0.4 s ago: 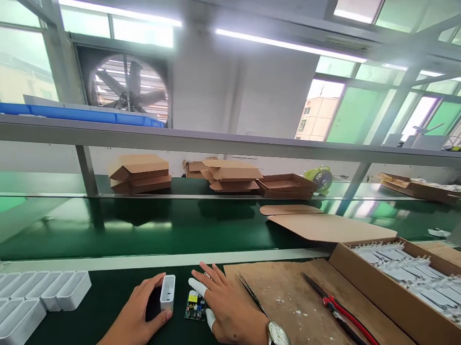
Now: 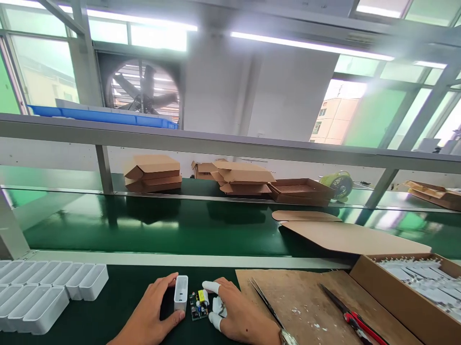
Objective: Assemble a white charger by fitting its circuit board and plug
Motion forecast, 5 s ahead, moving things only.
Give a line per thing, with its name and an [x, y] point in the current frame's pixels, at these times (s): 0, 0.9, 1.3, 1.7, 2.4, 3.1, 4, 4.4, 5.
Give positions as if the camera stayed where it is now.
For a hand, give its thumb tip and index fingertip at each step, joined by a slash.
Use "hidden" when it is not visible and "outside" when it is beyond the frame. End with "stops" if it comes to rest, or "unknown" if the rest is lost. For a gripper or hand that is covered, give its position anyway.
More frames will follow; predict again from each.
white charger housing: [181, 294] [177, 302] [176, 305] [176, 306] [176, 306] [176, 306] [177, 314] [186, 320] [188, 315]
small circuit board: [200, 305] [189, 303] [187, 304] [187, 305] [186, 304] [186, 303] [186, 314] hidden hidden
white two-pin plug cover: [218, 307] [207, 322] [205, 324] [203, 326] [205, 326] [205, 326] [198, 330] [177, 301] [173, 316]
left hand: [178, 309]/[177, 276] [173, 311]/[180, 280] [171, 313]/[181, 283] [169, 314]/[181, 284] [166, 313]/[180, 285] [168, 312]/[181, 284] [171, 320]/[183, 289] [175, 324]/[183, 290] [180, 330]/[174, 275]
right hand: [219, 319]/[203, 287] [211, 312]/[199, 289] [206, 310]/[196, 291] [204, 308]/[195, 291] [206, 309]/[195, 290] [210, 324]/[195, 291] [207, 329]/[189, 297] [190, 332]/[183, 310] [199, 336]/[180, 321]

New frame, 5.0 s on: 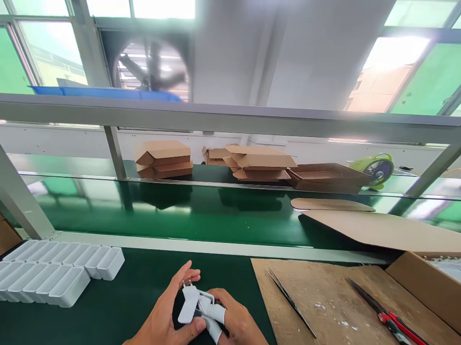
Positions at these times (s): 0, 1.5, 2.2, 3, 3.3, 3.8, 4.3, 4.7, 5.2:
white charger housing: [204, 303] [199, 305] [200, 307] [206, 308] [205, 309] [184, 296] [188, 287] stops
white two-pin plug cover: [189, 304] [198, 292] [190, 299] [205, 283] [203, 282] [185, 267] [188, 261] stops
metal tweezers: [292, 302] [292, 302] [292, 302] [292, 302] [292, 302] [270, 299] [250, 296] [220, 278] [233, 283]
left hand: [197, 320]/[188, 263] [198, 330]/[186, 268] [203, 338]/[183, 268] [192, 323]/[194, 279] [193, 320]/[195, 281] [178, 296]/[190, 272] [186, 297]/[193, 269] [187, 296]/[194, 267] [190, 301]/[192, 267]
right hand: [216, 324]/[196, 309] [214, 326]/[195, 309] [211, 329]/[197, 304] [208, 296]/[197, 301] [209, 296]/[196, 300] [254, 289]/[245, 284] [267, 299]/[249, 293] [213, 277]/[210, 278] [217, 292]/[211, 288]

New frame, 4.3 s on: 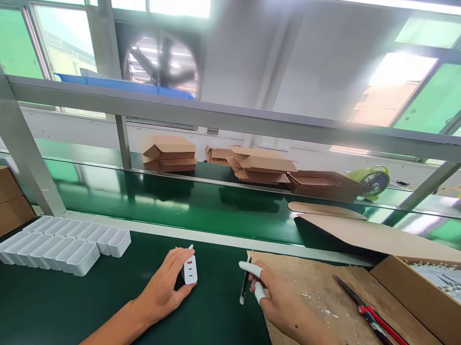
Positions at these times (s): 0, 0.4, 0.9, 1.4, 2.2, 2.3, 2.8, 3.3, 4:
metal tweezers: [246, 280] [221, 261] [233, 269] [221, 278] [223, 277] [222, 278] [220, 279] [222, 278] [264, 278]
right hand: [260, 286]/[244, 280] [213, 263]/[210, 264] [216, 275]/[211, 272] [205, 278]/[196, 271] [206, 277]/[200, 277] [206, 278]/[199, 277] [209, 281]/[197, 278] [217, 293]/[198, 280] [266, 270]/[249, 266]

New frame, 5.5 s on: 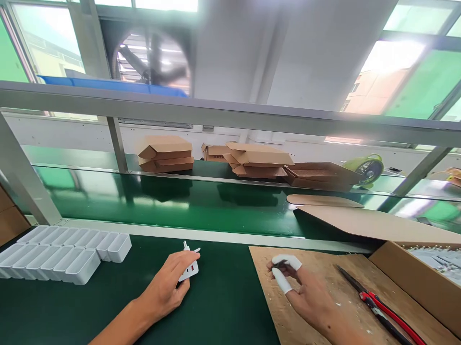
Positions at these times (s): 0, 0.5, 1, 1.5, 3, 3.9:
white charger housing: [189, 270] [191, 272] [192, 274] [192, 273] [186, 263] [202, 272]
white two-pin plug cover: [188, 248] [188, 249] [189, 249] [189, 249] [201, 256] [194, 263]
metal tweezers: [281, 265] [229, 272] [220, 282] [222, 288] [299, 300] [299, 300]
left hand: [182, 272]/[200, 255] [190, 275]/[203, 255] [194, 275]/[204, 257] [195, 275]/[204, 257] [192, 267]/[194, 249] [198, 301]/[191, 246]
right hand: [278, 272]/[265, 267] [209, 271]/[208, 272] [203, 276]/[198, 276] [204, 284]/[198, 283] [250, 291]/[236, 278] [209, 277]/[199, 271]

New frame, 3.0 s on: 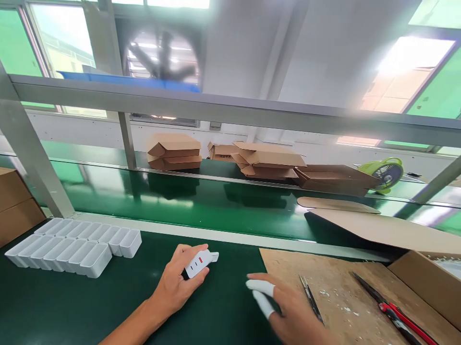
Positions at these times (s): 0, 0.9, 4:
white charger housing: [197, 264] [213, 274] [210, 283]
white two-pin plug cover: [213, 257] [206, 263] [209, 299]
left hand: [204, 268]/[206, 249] [208, 302]/[203, 247] [208, 280]/[213, 276]
right hand: [264, 296]/[248, 282] [220, 279]/[210, 273] [203, 313]/[205, 302]

